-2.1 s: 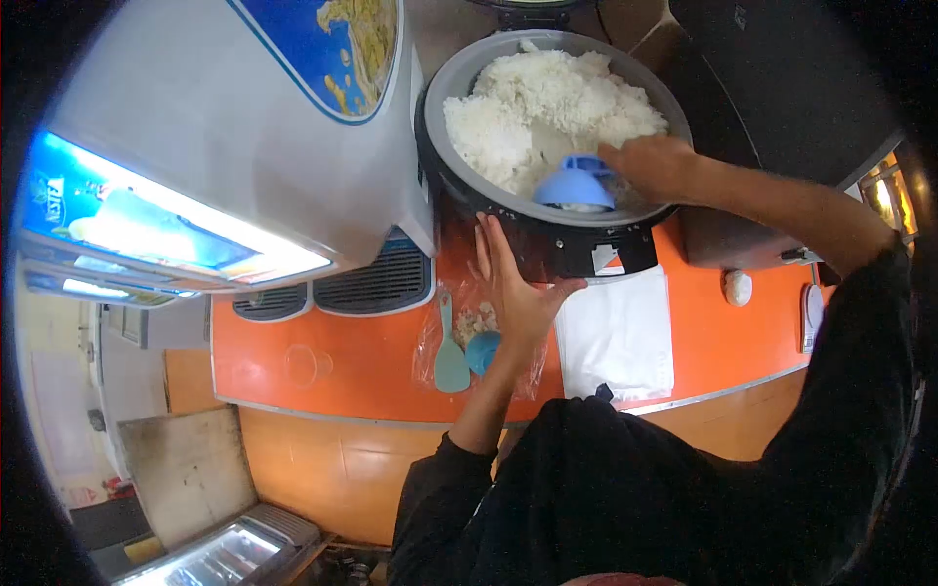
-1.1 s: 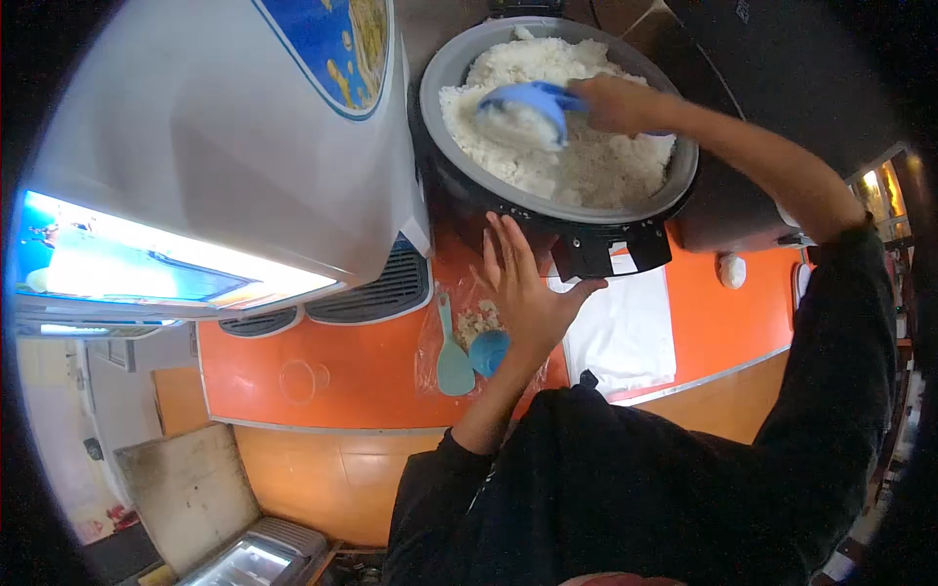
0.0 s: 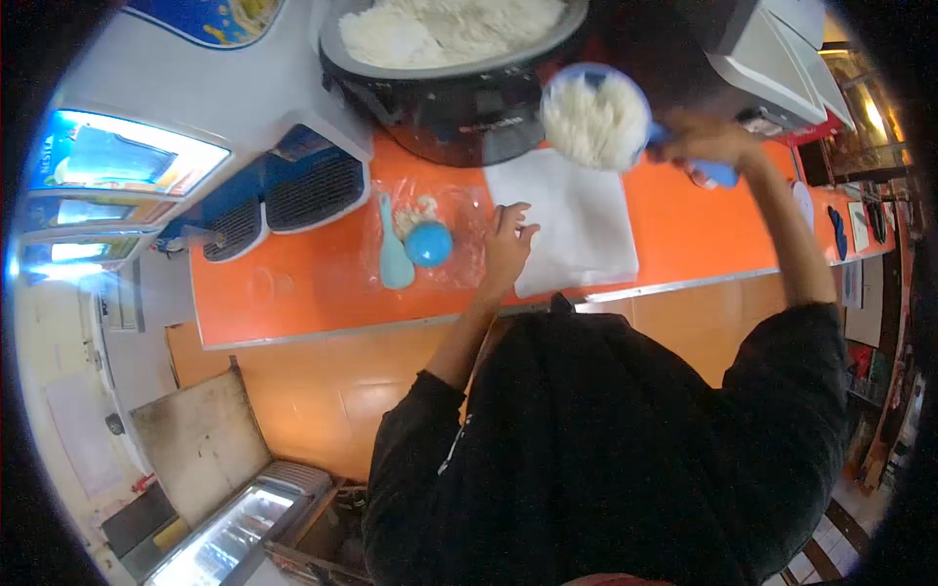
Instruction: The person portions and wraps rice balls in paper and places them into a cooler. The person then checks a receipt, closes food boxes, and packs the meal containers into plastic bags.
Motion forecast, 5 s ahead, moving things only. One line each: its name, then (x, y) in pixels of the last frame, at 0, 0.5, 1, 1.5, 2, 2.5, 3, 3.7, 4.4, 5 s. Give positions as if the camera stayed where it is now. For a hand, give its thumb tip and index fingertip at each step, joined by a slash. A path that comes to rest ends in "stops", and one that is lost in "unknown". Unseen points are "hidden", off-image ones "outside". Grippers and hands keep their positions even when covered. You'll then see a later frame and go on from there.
blue rice scoop: (621, 126) (570, 209) (653, 193) stops
white rice wrapping paper: (569, 223) (569, 223) (569, 223) (567, 219) (569, 211) (559, 210) (556, 201) (569, 213) (565, 203) (576, 201)
scooped mound of white rice: (594, 120) (573, 172) (559, 204) (559, 204) (559, 204) (559, 204) hidden hidden hidden hidden
left hand: (542, 232)/(531, 212) (560, 273)/(552, 260) (564, 267)/(553, 261) (567, 279)/(559, 261) (535, 228)/(524, 237) (540, 240)/(528, 232) (580, 252)/(582, 214) (541, 209)/(544, 202) (541, 184)/(536, 180) (584, 197)/(560, 182)
right hand: (658, 163)/(650, 147) (605, 220)/(607, 213) (657, 226)/(669, 212) (607, 253)/(610, 252) (624, 208)/(623, 206) (603, 185)/(615, 182) (589, 206)/(586, 201) (605, 230)/(597, 217) (591, 204)/(601, 192) (590, 229)/(592, 215)

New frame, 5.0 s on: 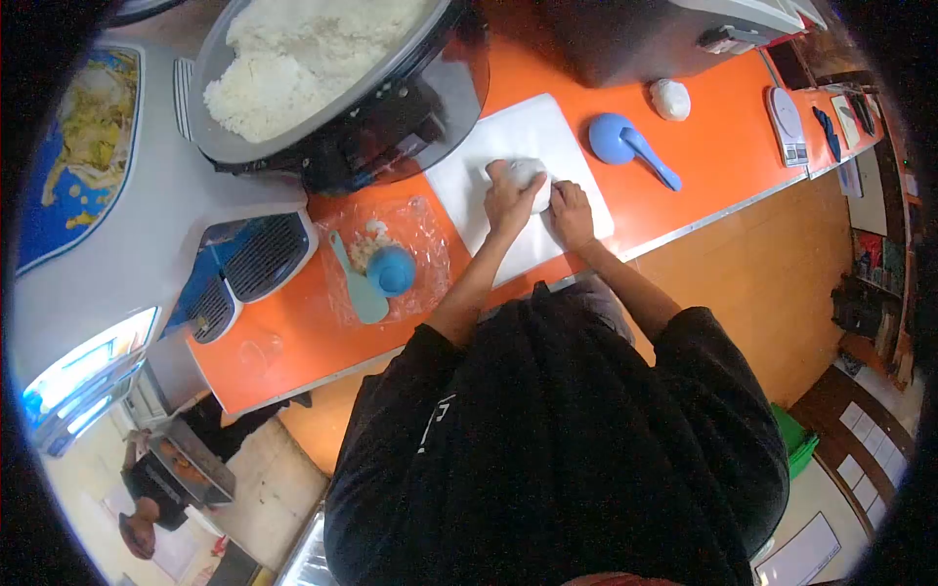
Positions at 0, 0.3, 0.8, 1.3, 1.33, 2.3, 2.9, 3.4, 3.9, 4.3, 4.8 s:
blue rice scoop: (624, 142) (624, 142) (624, 142) (624, 142) (624, 142) (618, 142) outside (288, 83) (273, 80) (300, 91) (265, 57)
white rice wrapping paper: (529, 182) (597, 149) outside outside outside hidden hidden hidden hidden hidden hidden
left hand: (535, 178)/(504, 168) (613, 160)/(568, 126) (839, 88)/(788, 1) (677, 97)/(629, 49) (674, 97)/(625, 51) (556, 127)/(551, 122) (359, 177)/(259, 187) (373, 172)/(264, 175) (371, 171)/(259, 175) (360, 170)/(258, 173) (374, 171)/(262, 170)
right hand: (554, 208)/(551, 191) (634, 150)/(621, 139) unknown

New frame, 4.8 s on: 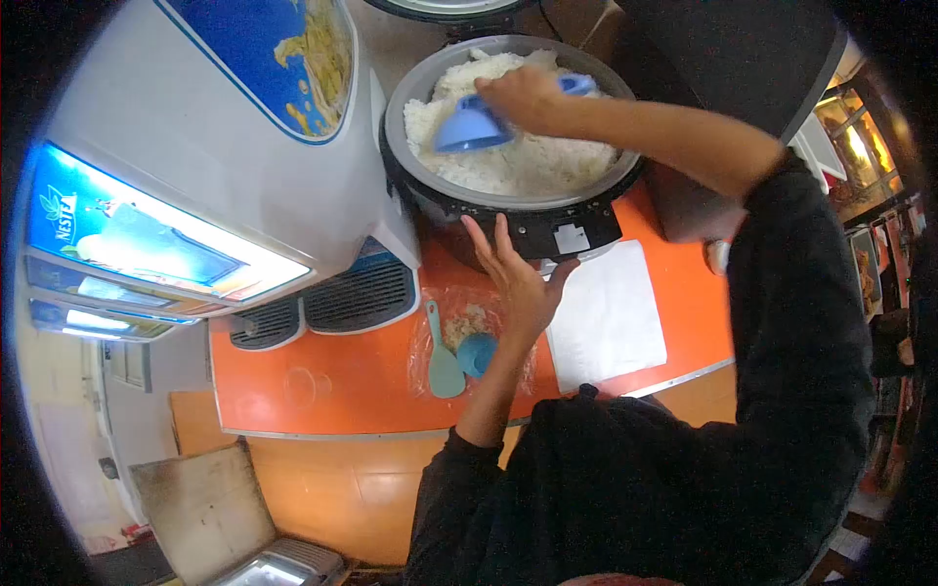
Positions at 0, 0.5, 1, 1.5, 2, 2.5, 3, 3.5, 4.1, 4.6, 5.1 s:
blue rice scoop: (481, 123) (480, 151) (525, 161) (488, 166) (516, 165) (517, 170) (669, 186) (607, 308) (662, 276) (673, 272) (673, 272)
scooped mound of white rice: hidden hidden hidden hidden hidden (504, 180) (652, 177) (626, 267) (608, 314) (608, 314) hidden
left hand: (575, 260)/(496, 217) (584, 259)/(514, 216) (588, 267)/(495, 221) (577, 263)/(512, 222) (573, 263)/(507, 222) (575, 262)/(507, 222) (584, 324)/(562, 299) (600, 376)/(580, 347) (598, 375)/(582, 348) (731, 385)/(730, 385) (822, 422)/(822, 421)
right hand: (501, 103)/(496, 91) (490, 135)/(493, 126) (533, 135)/(530, 130) (510, 150)/(501, 138) (551, 154)/(541, 141) (564, 163)/(546, 156) (696, 234)/(696, 224) (632, 317)/(632, 307) (679, 296)/(686, 286) (751, 342)/(753, 337) (801, 440)/(800, 441)

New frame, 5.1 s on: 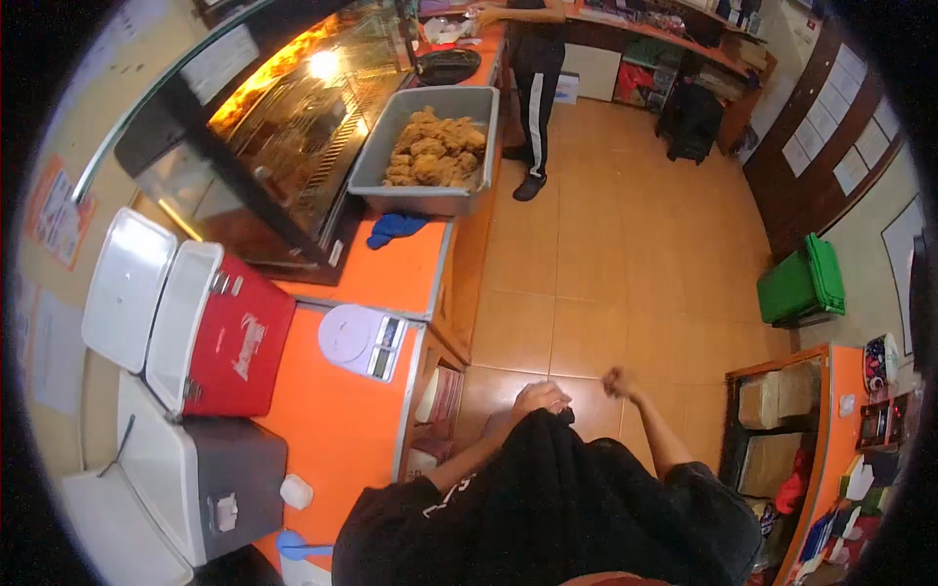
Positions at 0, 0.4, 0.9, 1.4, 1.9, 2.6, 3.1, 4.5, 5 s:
printed order receipt: hidden hidden hidden hidden (468, 43) (468, 43) (467, 43) outside outside
left hand: (565, 407)/(564, 401) (568, 201)/(569, 202) (623, 89)/(621, 90) (582, 41)/(578, 40) (542, 14)/(534, 12) (494, 26)/(486, 26) (473, 40)/(467, 43) outside outside
right hand: (605, 381)/(605, 383) (659, 178)/(660, 183) (682, 188)/(681, 192) (616, 59)/(615, 63) (553, 38)/(558, 40) (428, 26)/(423, 24) (447, 16)/(447, 17) (425, 27)/(422, 26) (425, 17)/(422, 16)

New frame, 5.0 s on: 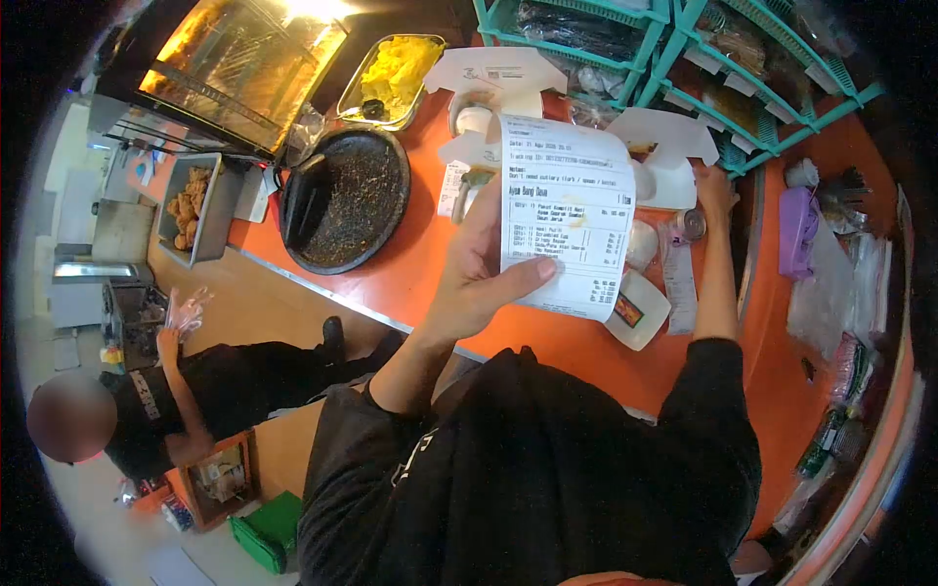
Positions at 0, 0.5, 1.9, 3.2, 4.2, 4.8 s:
printed order receipt: (564, 220) (577, 288) (593, 326) (487, 326) (509, 310) (486, 283)
red meal box with rice and egg: (472, 179) (472, 179) (472, 179) (472, 179) (511, 202) (479, 210)
left hand: (552, 268)/(530, 166) (562, 339)/(559, 225) (574, 420)/(572, 331) (477, 409)/(479, 331) (478, 243)/(480, 238) (463, 255)/(459, 248)
right hand: (696, 170)/(708, 164) (654, 300)/(652, 177) (670, 308)/(646, 245) (572, 291)/(539, 224) (521, 309)/(538, 290) (508, 273)/(539, 252)

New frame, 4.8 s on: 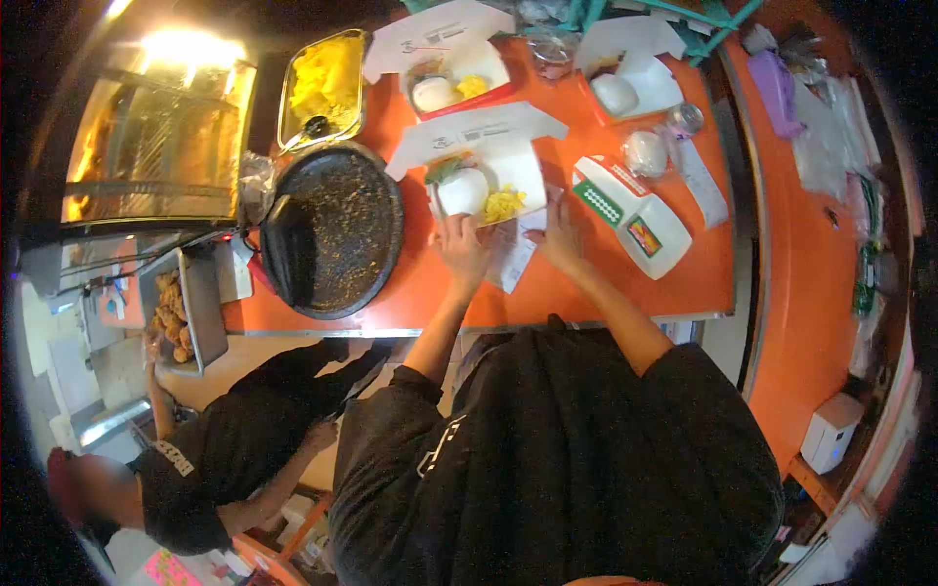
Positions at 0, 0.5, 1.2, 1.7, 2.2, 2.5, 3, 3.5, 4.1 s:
small white and green food box: (632, 217) (643, 231) (670, 220) stops
left hand: (487, 231)/(480, 225) (594, 248)/(589, 246) (619, 233)/(612, 230) (659, 248)/(654, 241) (632, 110)/(588, 89) (591, 74)/(571, 63) (608, 75)/(595, 59) (634, 110)/(604, 77) (620, 79)/(597, 59)
right hand: (537, 230)/(560, 197) (665, 273)/(664, 267) (720, 151)/(726, 142) (696, 136)/(700, 116) (678, 42)/(681, 31) (674, 66)/(676, 61) (668, 72)/(666, 55) (670, 106)/(665, 69) (664, 85)/(659, 51)

